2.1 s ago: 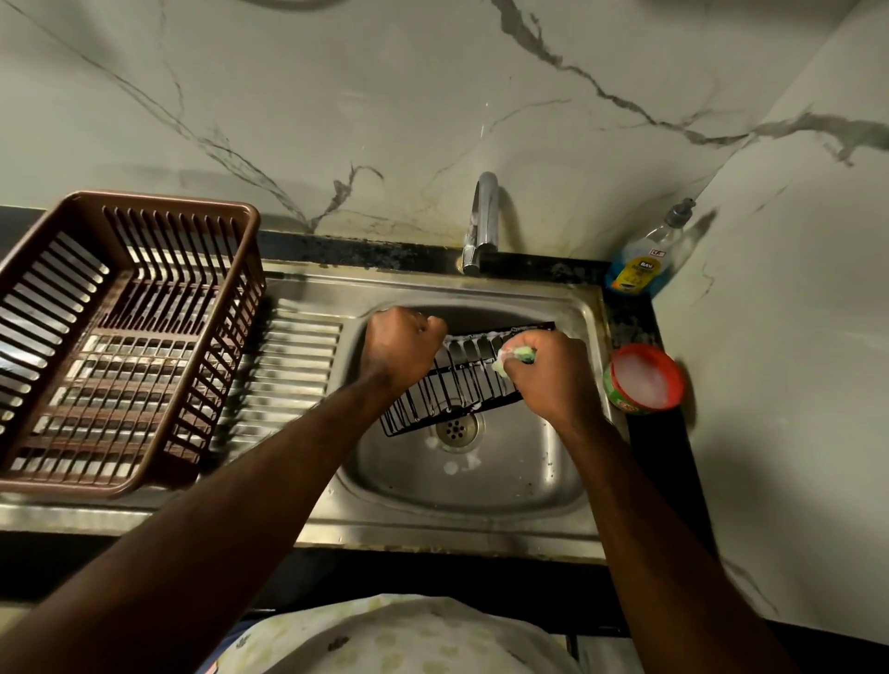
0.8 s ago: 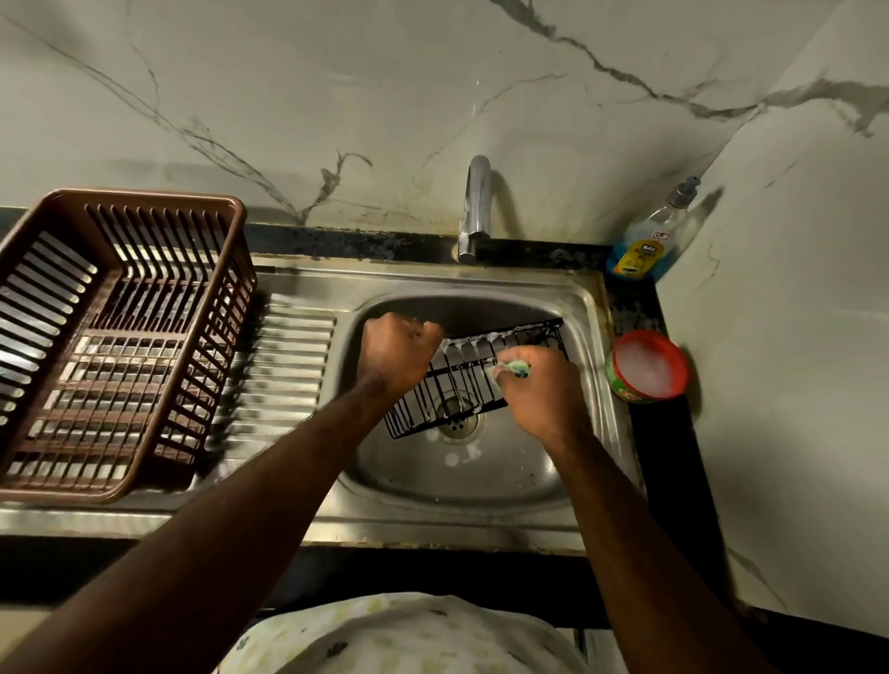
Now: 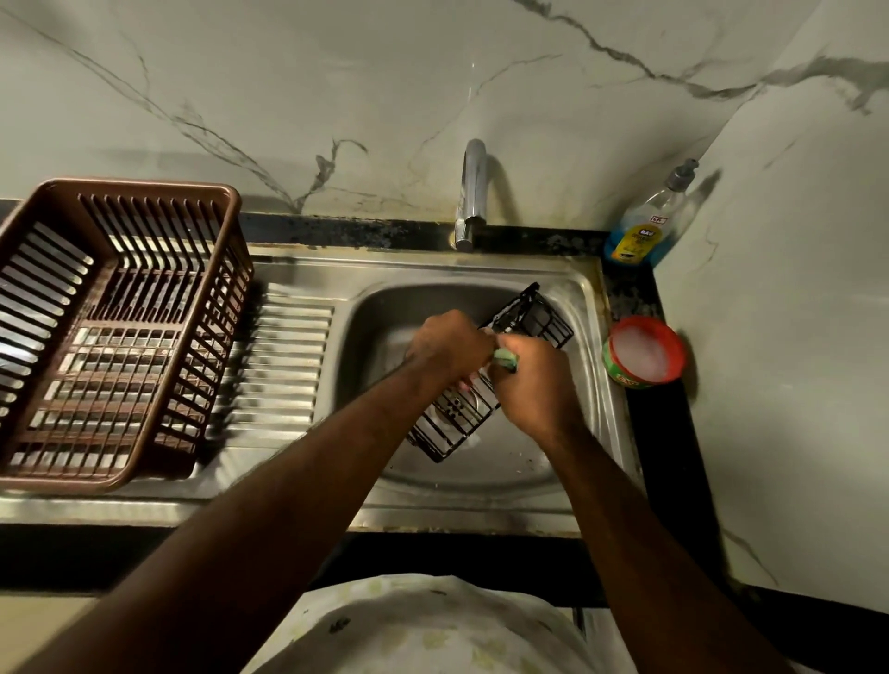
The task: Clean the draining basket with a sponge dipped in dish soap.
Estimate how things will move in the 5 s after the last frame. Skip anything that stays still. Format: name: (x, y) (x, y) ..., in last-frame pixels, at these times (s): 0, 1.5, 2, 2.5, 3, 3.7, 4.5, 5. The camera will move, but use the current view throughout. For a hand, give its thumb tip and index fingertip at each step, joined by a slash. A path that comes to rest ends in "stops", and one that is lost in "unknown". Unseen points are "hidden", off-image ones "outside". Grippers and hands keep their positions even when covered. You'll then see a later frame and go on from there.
black wire basket: (475, 375) (482, 369) (479, 369) (466, 370) (465, 365) (462, 364) (448, 361) (441, 359)
soapy green sponge: (503, 359) (511, 343) (509, 349) (540, 344) (517, 331) (515, 342) (506, 346) (536, 309)
left hand: (482, 329)/(473, 360) (482, 324)/(491, 319) (484, 318)/(482, 339) (486, 314)/(475, 340) (488, 314)/(470, 341) (488, 310)/(467, 340) (482, 305)/(460, 329) (476, 304)/(454, 328)
right hand: (495, 361)/(482, 342) (506, 345)/(506, 330) (509, 353)/(506, 336) (533, 344)/(535, 323) (507, 331)/(511, 319) (505, 342)/(507, 335) (503, 345)/(502, 339) (527, 314)/(536, 293)

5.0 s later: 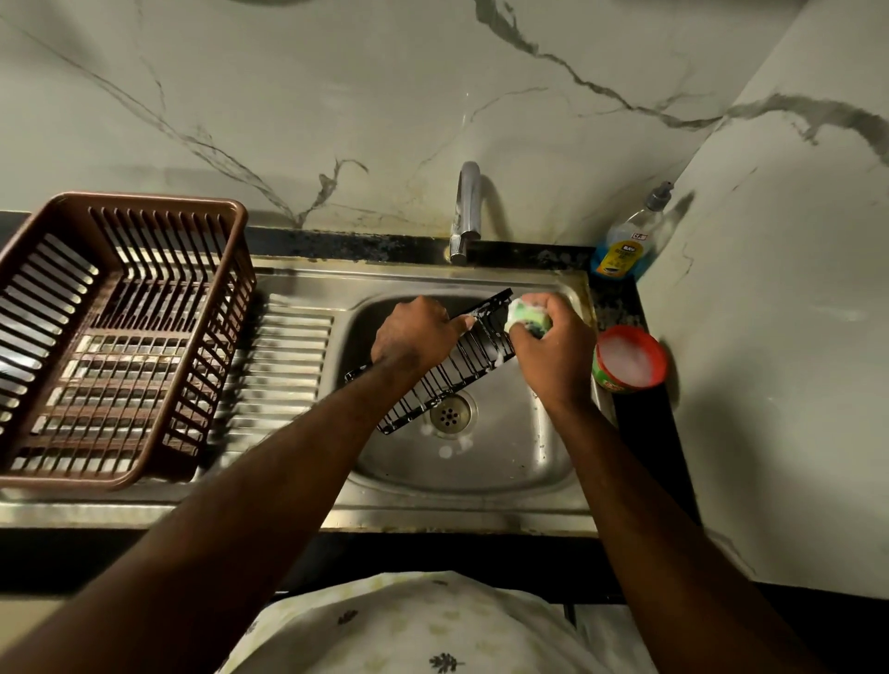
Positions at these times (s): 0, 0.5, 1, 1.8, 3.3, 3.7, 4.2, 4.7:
soapy green sponge: (526, 318) (500, 332) (495, 329) (517, 320) (541, 315) (533, 318) (535, 339) (539, 301)
left hand: (470, 314)/(450, 336) (466, 320)/(445, 343) (469, 323)/(450, 345) (471, 318)/(447, 341) (469, 322)/(432, 349) (471, 323)/(434, 350) (466, 308)/(426, 341) (472, 325)/(434, 350)
right hand: (518, 323)/(526, 303) (493, 337)/(499, 321) (491, 336)/(492, 323) (511, 326)/(518, 309) (528, 315)/(537, 304) (514, 319)/(526, 309) (516, 345)/(526, 334) (526, 301)/(538, 290)

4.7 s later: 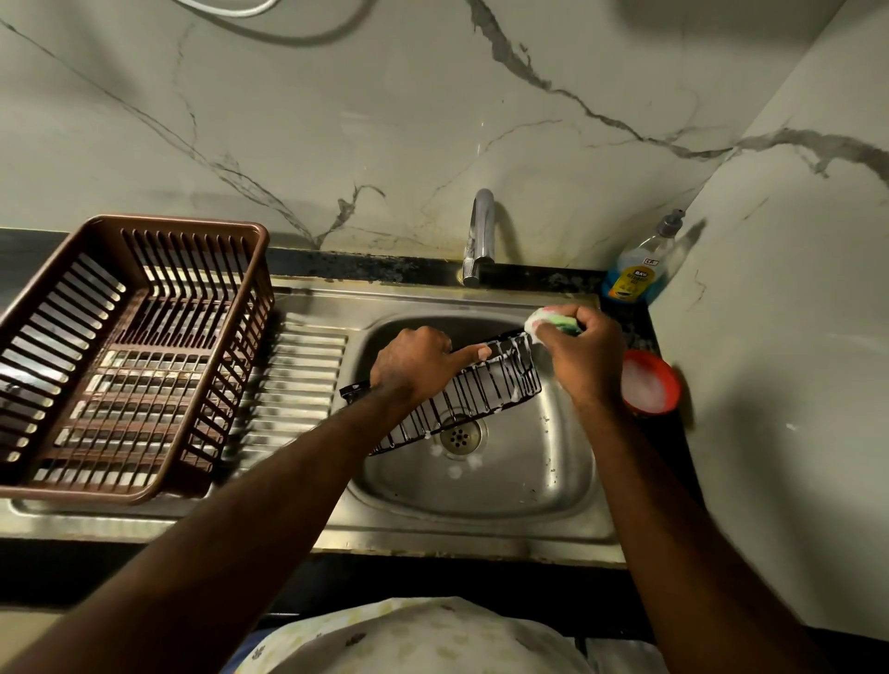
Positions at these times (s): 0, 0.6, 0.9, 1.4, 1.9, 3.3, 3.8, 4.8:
black wire basket: (450, 392) (443, 395) (444, 396) (455, 419) (467, 411) (466, 416) (465, 416) (462, 399)
soapy green sponge: (550, 324) (515, 342) (535, 317) (498, 334) (495, 325) (502, 381) (503, 376) (490, 390)
left hand: (484, 346)/(446, 370) (484, 354)/(445, 369) (478, 345)/(439, 373) (467, 370)/(420, 397) (466, 359)/(430, 391) (470, 336)/(466, 367) (469, 336)/(464, 365) (466, 332)/(449, 354)
right hand: (537, 324)/(549, 313) (506, 347)/(501, 325) (518, 322)/(520, 305) (497, 334)/(482, 321) (488, 321)/(476, 308) (493, 387)/(490, 369) (494, 380)/(496, 365) (479, 396)/(486, 388)

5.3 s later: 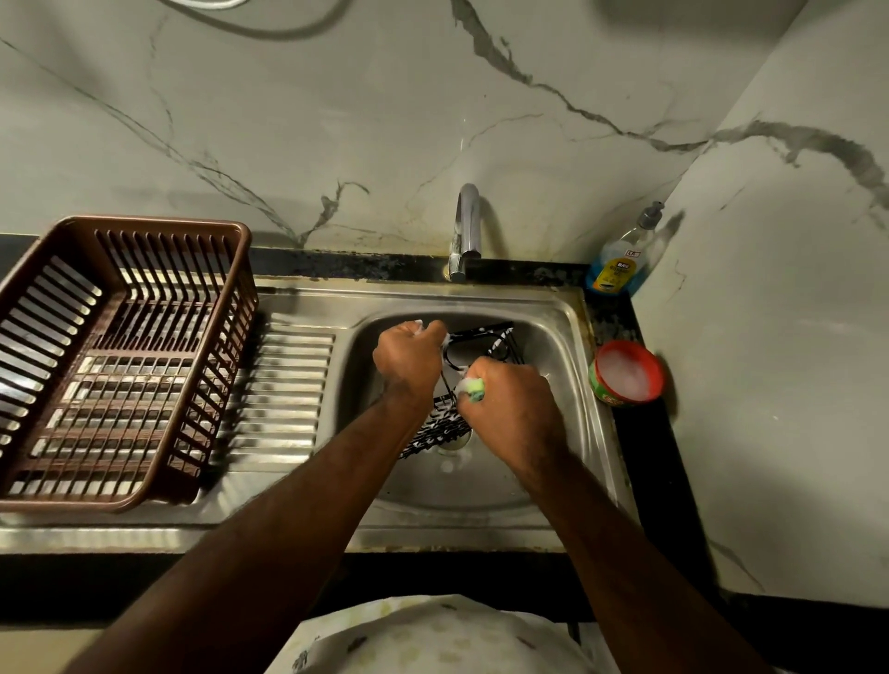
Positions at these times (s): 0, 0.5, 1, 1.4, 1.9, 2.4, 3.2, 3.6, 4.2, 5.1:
black wire basket: (447, 388) (444, 387) (441, 381) (440, 375) (445, 361) (447, 366) (449, 372) stops
soapy green sponge: (472, 388) (463, 391) (461, 371) (460, 361) (495, 332) (476, 342) (473, 355) (495, 309) (503, 314) (499, 316)
left hand: (437, 334)/(431, 346) (434, 339)/(427, 351) (433, 328)/(429, 336) (428, 316)/(425, 327) (426, 304)/(423, 312) (429, 310)/(423, 315) (429, 322)/(421, 325) (406, 296)/(418, 324) (390, 287)/(418, 314) (403, 297)/(417, 320)
right hand: (462, 387)/(468, 381) (455, 388)/(458, 382) (453, 371)/(456, 363) (449, 361)/(452, 352) (483, 330)/(486, 319) (467, 341)/(467, 332) (466, 356)/(463, 344) (490, 314)/(493, 288) (508, 322)/(506, 299) (499, 325)/(491, 307)

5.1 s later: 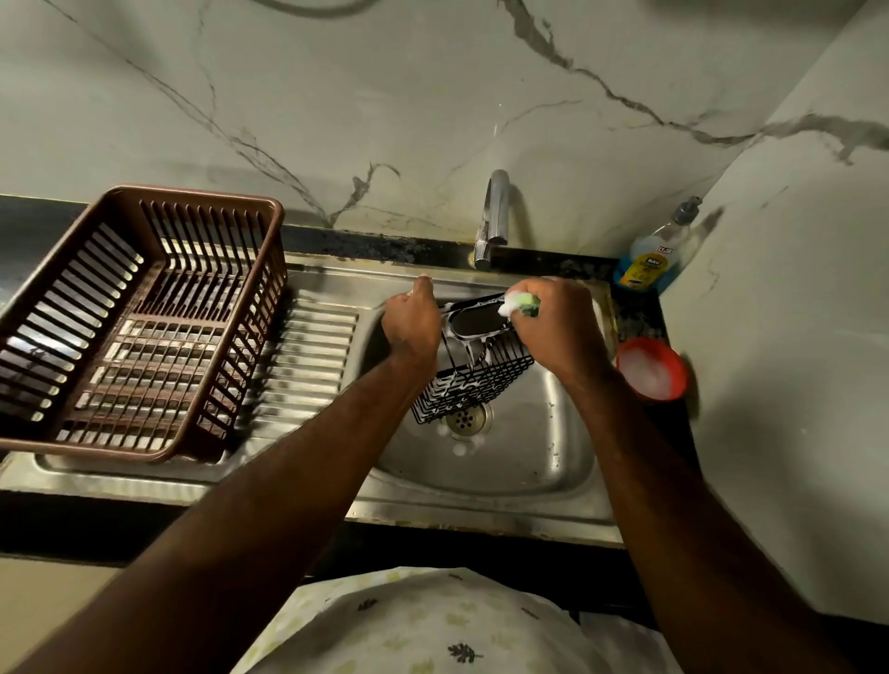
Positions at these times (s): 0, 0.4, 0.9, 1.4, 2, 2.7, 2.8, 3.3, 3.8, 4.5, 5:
black wire basket: (468, 357) (461, 357) (456, 363) (454, 362) (461, 374) (473, 377) (470, 379) (469, 370) (468, 372) (469, 372) (468, 385)
soapy green sponge: (520, 304) (525, 329) (506, 345) (519, 339) (501, 354) (503, 364) (521, 363) (518, 347) (490, 352) (499, 349) (476, 331)
left hand: (425, 280)/(438, 303) (416, 285)/(430, 305) (418, 293)/(429, 307) (429, 313)/(424, 317) (439, 319)/(430, 342) (457, 311)/(470, 349) (476, 325)/(471, 350) (484, 378)/(475, 358) (471, 338)/(472, 344) (469, 320)/(479, 351) (455, 317)/(490, 364)
right hand: (519, 313)/(512, 295) (513, 330)/(517, 315) (495, 356)/(499, 341) (504, 343)/(508, 334) (493, 342)/(492, 327) (487, 374)/(487, 357) (505, 368)/(506, 351) (513, 350)/(515, 331) (505, 361)/(490, 332) (489, 352)/(486, 337) (475, 334)/(470, 317)

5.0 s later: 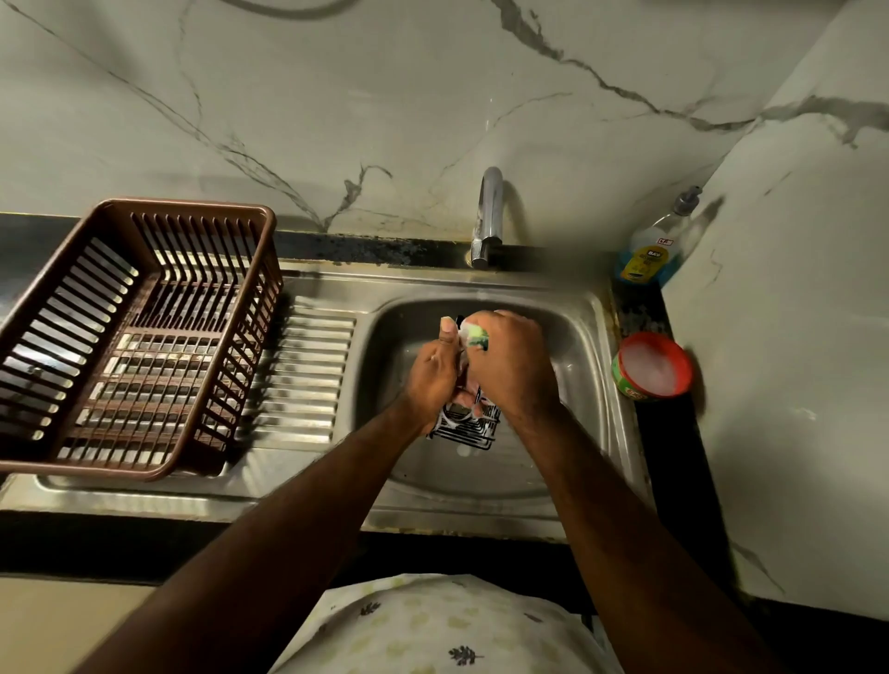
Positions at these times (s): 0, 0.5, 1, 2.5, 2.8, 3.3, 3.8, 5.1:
black wire basket: (467, 389) (466, 387) (465, 385) (458, 391) (449, 385) (452, 381) (448, 377) (454, 374)
soapy green sponge: (474, 333) (481, 338) (489, 342) (479, 356) (490, 372) (498, 338) (476, 366) (501, 333)
left hand: (450, 321)/(489, 366) (456, 322)/(480, 377) (459, 315)/(476, 371) (457, 302)/(457, 347) (453, 296)/(445, 346) (447, 284)/(454, 335) (452, 283)/(455, 339) (464, 286)/(451, 339)
right hand: (473, 336)/(467, 319) (478, 349)/(474, 337) (495, 350)/(486, 332) (477, 363)/(473, 343) (483, 376)/(484, 343) (503, 342)/(497, 316) (478, 367)/(469, 360) (497, 330)/(492, 312)

